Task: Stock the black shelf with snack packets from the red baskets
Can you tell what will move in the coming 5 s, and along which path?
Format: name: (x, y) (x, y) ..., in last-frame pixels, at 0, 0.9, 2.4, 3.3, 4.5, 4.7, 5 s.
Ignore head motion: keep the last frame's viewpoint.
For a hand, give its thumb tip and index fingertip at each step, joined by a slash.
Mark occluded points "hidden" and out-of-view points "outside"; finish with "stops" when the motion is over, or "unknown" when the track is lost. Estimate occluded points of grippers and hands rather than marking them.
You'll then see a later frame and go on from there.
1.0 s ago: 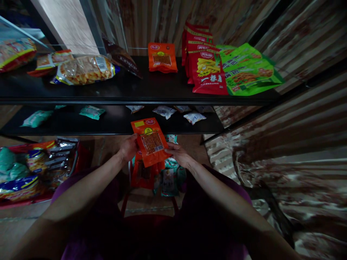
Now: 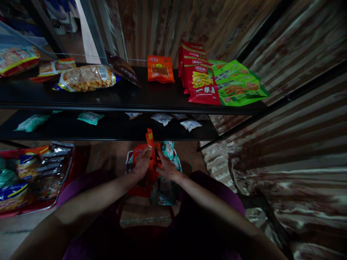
orange spicy stick snack packet: (151, 153) (155, 145) (159, 151) (166, 59) (161, 70) stops
right hand: (153, 166)/(154, 147) (162, 154)/(162, 147) (173, 164)/(166, 160) (178, 63)/(176, 65) (172, 76)/(173, 76) (171, 77)/(173, 76) (170, 77)/(174, 71)

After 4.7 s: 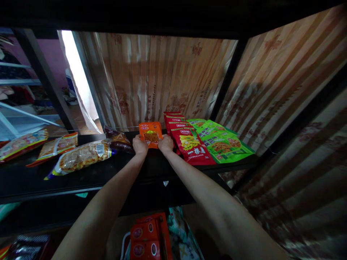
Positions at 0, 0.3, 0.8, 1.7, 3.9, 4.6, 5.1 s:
orange spicy stick snack packet: (151, 136) (151, 136) (151, 138) (151, 138) (154, 140) (154, 142) (153, 143)
left hand: (143, 141)/(141, 136) (147, 140)/(145, 137) (152, 145)/(153, 139) (152, 145)/(152, 140) (153, 140)/(152, 143) (155, 144)/(154, 143) (156, 147)/(154, 140)
right hand: (160, 140)/(161, 138) (159, 140)/(162, 135) (157, 135)/(161, 134) (158, 134)/(161, 130) (160, 136)/(160, 135) stops

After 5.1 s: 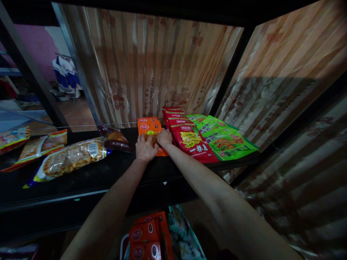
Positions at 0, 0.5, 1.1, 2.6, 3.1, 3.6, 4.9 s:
orange spicy stick snack packet: (145, 255) (145, 255) (145, 255) hidden hidden (159, 254) (156, 238)
right hand: (160, 134)/(161, 132) (160, 135)/(161, 132) (165, 146)/(161, 136) outside (172, 258)/(165, 252) (174, 243)/(172, 236) (171, 243)/(168, 231)

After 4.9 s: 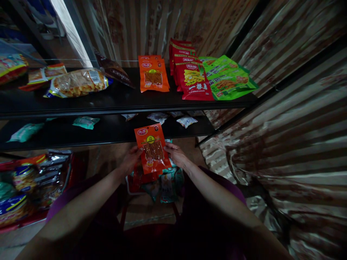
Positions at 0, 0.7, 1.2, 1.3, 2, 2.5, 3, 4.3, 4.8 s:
orange spicy stick snack packet: (153, 149) (152, 151) (152, 149) (152, 149) (156, 153) (156, 155) (155, 152) (150, 140) (150, 140)
left hand: (145, 149)/(145, 147) (142, 150)/(143, 148) (142, 146)/(143, 147) (142, 146)/(143, 147) (147, 148)/(147, 147) (148, 150)/(149, 150) (148, 154)/(148, 151) (148, 157)/(145, 140) (148, 157)/(145, 140)
right hand: (163, 148)/(162, 145) (163, 151)/(162, 148) (162, 152)/(160, 148) (162, 152)/(161, 148) (167, 148)/(164, 146) (168, 144)/(166, 143) (168, 142)/(164, 143) (162, 155)/(161, 148) (162, 156)/(161, 148)

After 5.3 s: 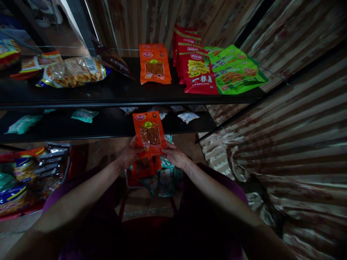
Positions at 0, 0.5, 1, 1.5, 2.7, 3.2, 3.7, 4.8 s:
orange spicy stick snack packet: (150, 134) (150, 135) (151, 135) (152, 135) (144, 138) (151, 150) (156, 152) (150, 148)
right hand: (161, 151)/(160, 144) (162, 151)/(162, 144) (163, 150)/(161, 143) (164, 150)/(162, 143) (152, 164)/(145, 154) (168, 138)/(166, 134) (164, 142)/(164, 140) (163, 147)/(161, 145)

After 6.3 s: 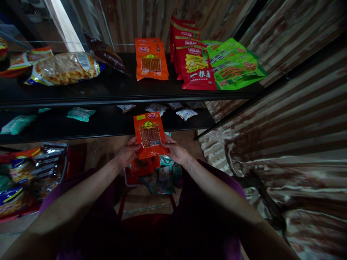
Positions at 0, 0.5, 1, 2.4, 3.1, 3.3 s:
orange spicy stick snack packet: (151, 136) (150, 134) (151, 133) (155, 140) (154, 145) (153, 149)
left hand: (143, 146)/(144, 137) (143, 146)/(144, 137) (146, 144)/(146, 136) (147, 148)/(147, 144) unknown
right hand: (163, 146)/(160, 136) (163, 149)/(160, 134) (161, 144)/(159, 135) (160, 147)/(158, 143) (162, 156)/(157, 147) (162, 161)/(157, 151)

